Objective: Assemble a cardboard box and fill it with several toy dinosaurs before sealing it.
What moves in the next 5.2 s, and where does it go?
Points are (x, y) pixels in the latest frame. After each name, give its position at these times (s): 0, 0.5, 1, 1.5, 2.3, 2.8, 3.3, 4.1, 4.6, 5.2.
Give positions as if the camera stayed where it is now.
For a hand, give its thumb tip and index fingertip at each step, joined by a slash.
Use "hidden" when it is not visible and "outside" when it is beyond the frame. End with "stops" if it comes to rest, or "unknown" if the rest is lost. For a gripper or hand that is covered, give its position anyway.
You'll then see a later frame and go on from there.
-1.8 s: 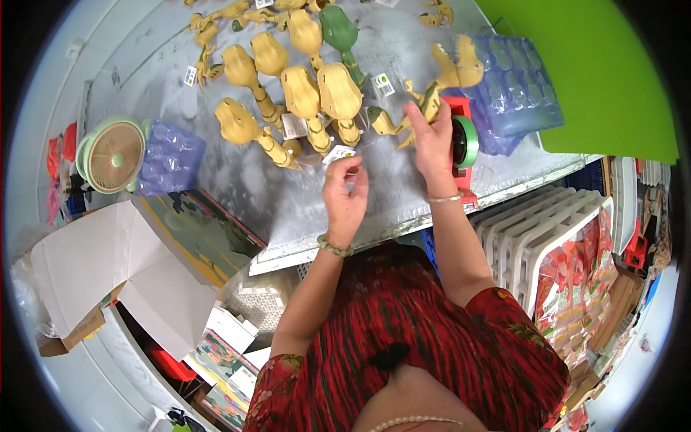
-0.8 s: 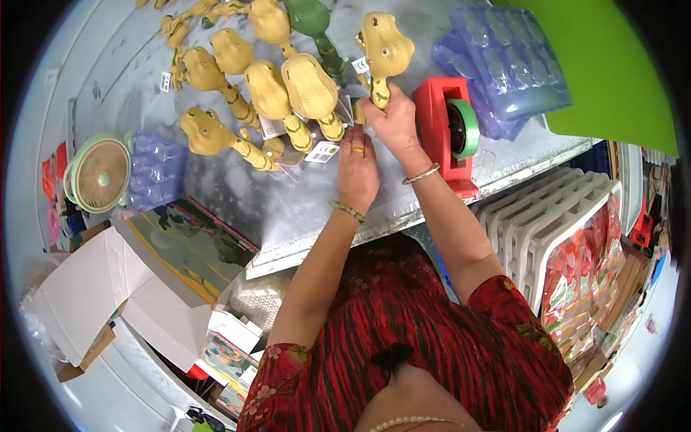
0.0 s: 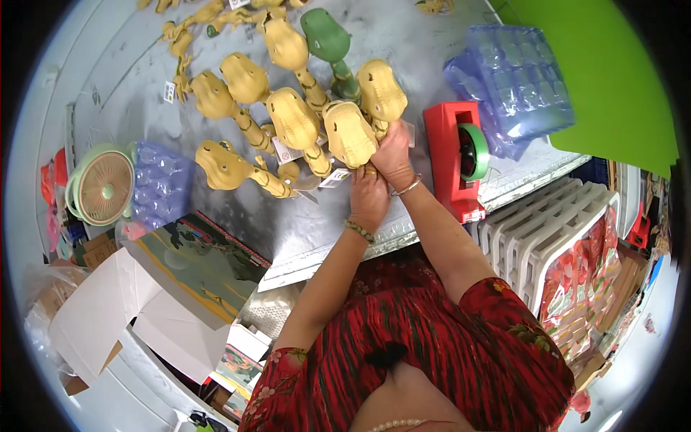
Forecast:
yellow toy dinosaur: (381, 99) (384, 73) (393, 83) (405, 80) (401, 77) (400, 95) (400, 88) (387, 84) (385, 108) (404, 113)
left hand: (386, 180)/(384, 161) (377, 176)/(378, 161) (383, 176)/(381, 170) (380, 183)/(379, 169) (381, 175)/(381, 154) (381, 171)/(381, 154) (379, 172)/(378, 157) (377, 177)/(378, 157) (378, 179)/(379, 162) (218, 136)/(220, 119)
right hand: (363, 127)/(379, 118) (362, 122)/(368, 103) (364, 129)/(378, 106) (367, 129)/(382, 104) (373, 108)/(373, 98) (361, 126)/(363, 115) (362, 124)/(364, 112) (356, 117)/(360, 109) (360, 128)/(362, 117) (366, 143)/(371, 125)

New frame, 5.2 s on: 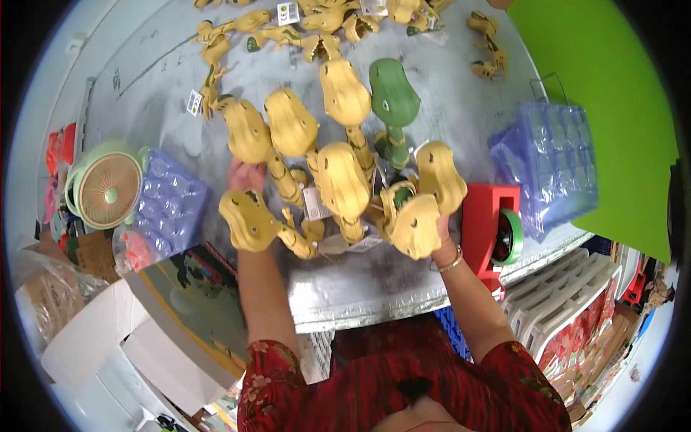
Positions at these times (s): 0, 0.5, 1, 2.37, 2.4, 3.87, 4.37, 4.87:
yellow toy dinosaur: (439, 178) (453, 202) (435, 191) (426, 118) (426, 118) (426, 118) (301, 166) (302, 220)
bunch of toy dinosaurs in a plastic tray: (337, 173) (344, 178) (340, 174) (344, 151) (341, 153) (382, 228) (364, 232) (384, 227)
left hand: (243, 166)/(247, 147) (285, 137)/(286, 123) (276, 129)/(282, 116) (283, 160)/(282, 148) (282, 162)/(283, 151) (273, 224)/(274, 213) (297, 194)/(301, 188) (289, 228)/(284, 218)
right hand: (398, 206)/(406, 187) (400, 210)/(407, 198) (397, 207)/(401, 180) (444, 176)/(442, 161) (440, 177)/(437, 162) (473, 137)/(442, 136) (432, 251)/(449, 230) (450, 178)/(440, 163)

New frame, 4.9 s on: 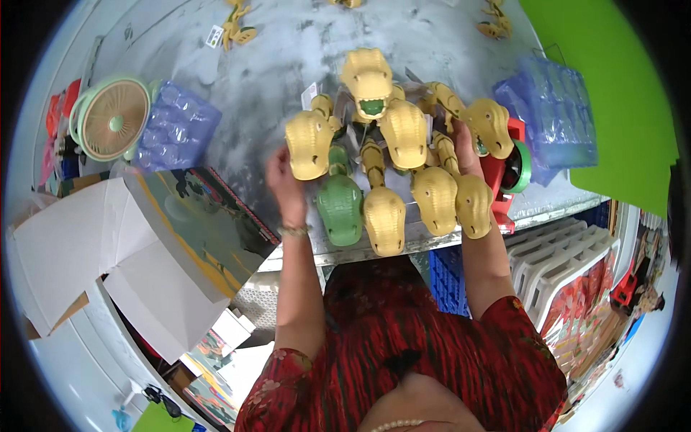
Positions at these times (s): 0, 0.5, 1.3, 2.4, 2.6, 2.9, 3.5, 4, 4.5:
yellow toy dinosaur: (310, 140) (318, 155) (318, 155) (328, 169) (330, 166) (330, 172) (350, 157) (328, 176) hidden
bunch of toy dinosaurs in a plastic tray: (391, 157) (404, 156) (386, 162) (385, 170) (387, 167) (387, 169) (402, 164) (445, 167) (114, 421)
left hand: (294, 154)/(290, 146) (390, 93)/(386, 68) (234, 120)/(284, 84) (335, 132)/(315, 104) (334, 134)/(313, 107) (297, 129)/(292, 111) (324, 135)/(319, 109) (271, 126)/(259, 73) unknown
right hand: (455, 115)/(444, 105) (459, 103)/(443, 86) (464, 114)/(444, 89) (422, 126)/(425, 100) (438, 119)/(426, 96) (426, 121)/(423, 97) (429, 120)/(428, 97) (475, 76)/(426, 74) unknown

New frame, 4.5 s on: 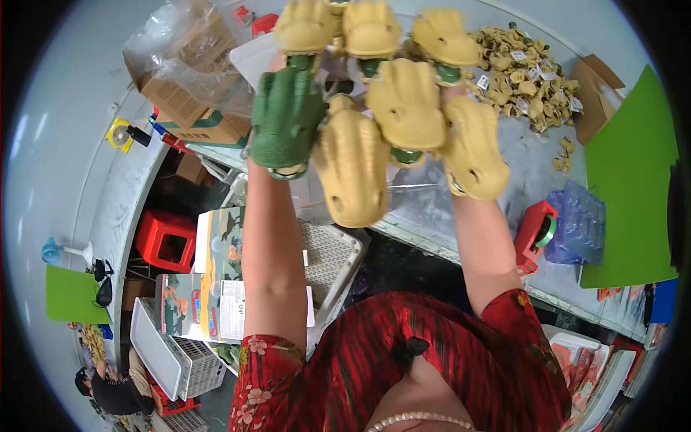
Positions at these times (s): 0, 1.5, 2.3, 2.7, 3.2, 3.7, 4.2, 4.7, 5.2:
yellow toy dinosaur: (303, 27) (293, 128) (320, 148) (319, 148) (320, 145) (303, 156) (295, 150) (282, 146) (287, 153)
bunch of toy dinosaurs in a plastic tray: (378, 92) (341, 146) (358, 155) (357, 157) (357, 161) (338, 167) (326, 162) (329, 167) (334, 171)
left hand: (317, 94)/(317, 57) (288, 119)/(283, 106) (299, 124)/(299, 112) (314, 129)/(313, 117) (334, 150)/(331, 144) (327, 150)/(320, 142) (278, 141)/(296, 139) (330, 159)/(315, 137) (331, 163)/(327, 140)
right hand: (439, 60)/(426, 59) (362, 107)/(370, 82) (372, 116)/(374, 96) (369, 124)/(370, 105) (371, 120)/(364, 118) (358, 123)/(359, 127) (326, 169)/(334, 124) (356, 175)/(358, 132) (358, 188)/(371, 143)

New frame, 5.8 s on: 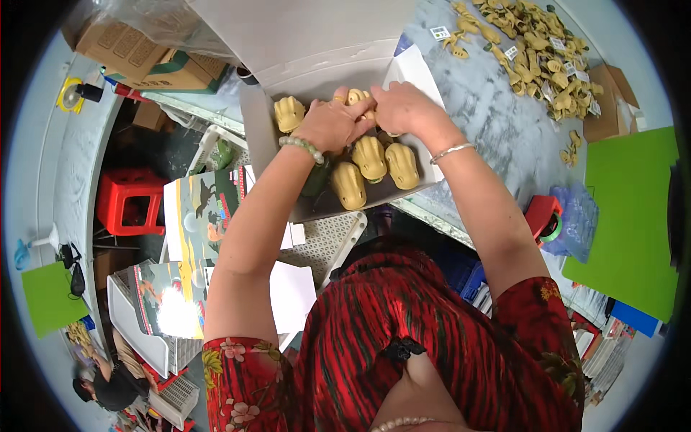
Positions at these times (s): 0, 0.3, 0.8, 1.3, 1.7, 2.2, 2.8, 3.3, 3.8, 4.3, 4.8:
left hand: (371, 121)/(371, 99) (363, 124)/(369, 100) (318, 177)/(309, 162) (324, 183)/(314, 182) (326, 142)/(309, 134) (326, 135)/(324, 137) (353, 139)/(337, 131) (360, 106)/(323, 100) (358, 101)/(332, 86) (345, 98)/(343, 90) (334, 95)/(331, 87)
right hand: (383, 112)/(382, 94) (382, 116)/(383, 102) (338, 124)/(333, 113) (320, 141)/(321, 141) (326, 106)/(327, 98) (338, 107)/(343, 95) (318, 86)/(347, 99) (308, 86)/(336, 93) (363, 119)/(354, 82) (350, 120)/(354, 100) (350, 122)/(357, 106)

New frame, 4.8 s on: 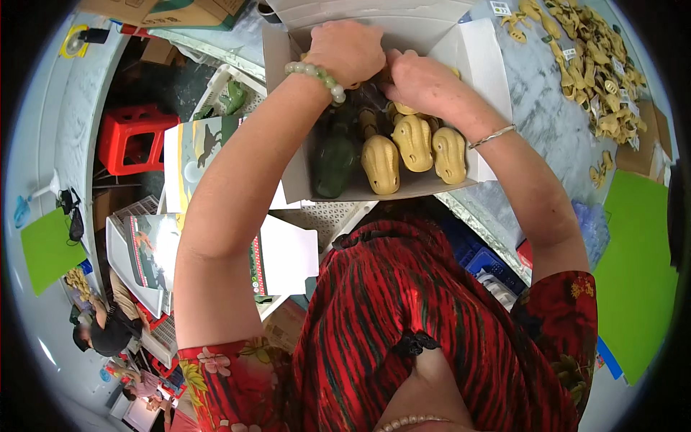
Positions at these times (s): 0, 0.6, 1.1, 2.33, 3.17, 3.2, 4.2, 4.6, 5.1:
left hand: (373, 50)/(368, 40) (374, 57)/(358, 49) (348, 160)/(339, 149) (354, 133)/(335, 125) (375, 107)/(379, 71) (375, 105)/(379, 69) (357, 137)/(333, 131) (350, 143)/(326, 130) (290, 74)/(260, 55)
right hand: (387, 85)/(397, 67) (385, 92)/(391, 70) (382, 80)/(395, 64) (392, 118)/(387, 81) (404, 164)/(388, 130) (403, 162)/(389, 129) (399, 87)/(399, 54) (405, 85)/(418, 50) (471, 38)/(497, 17)

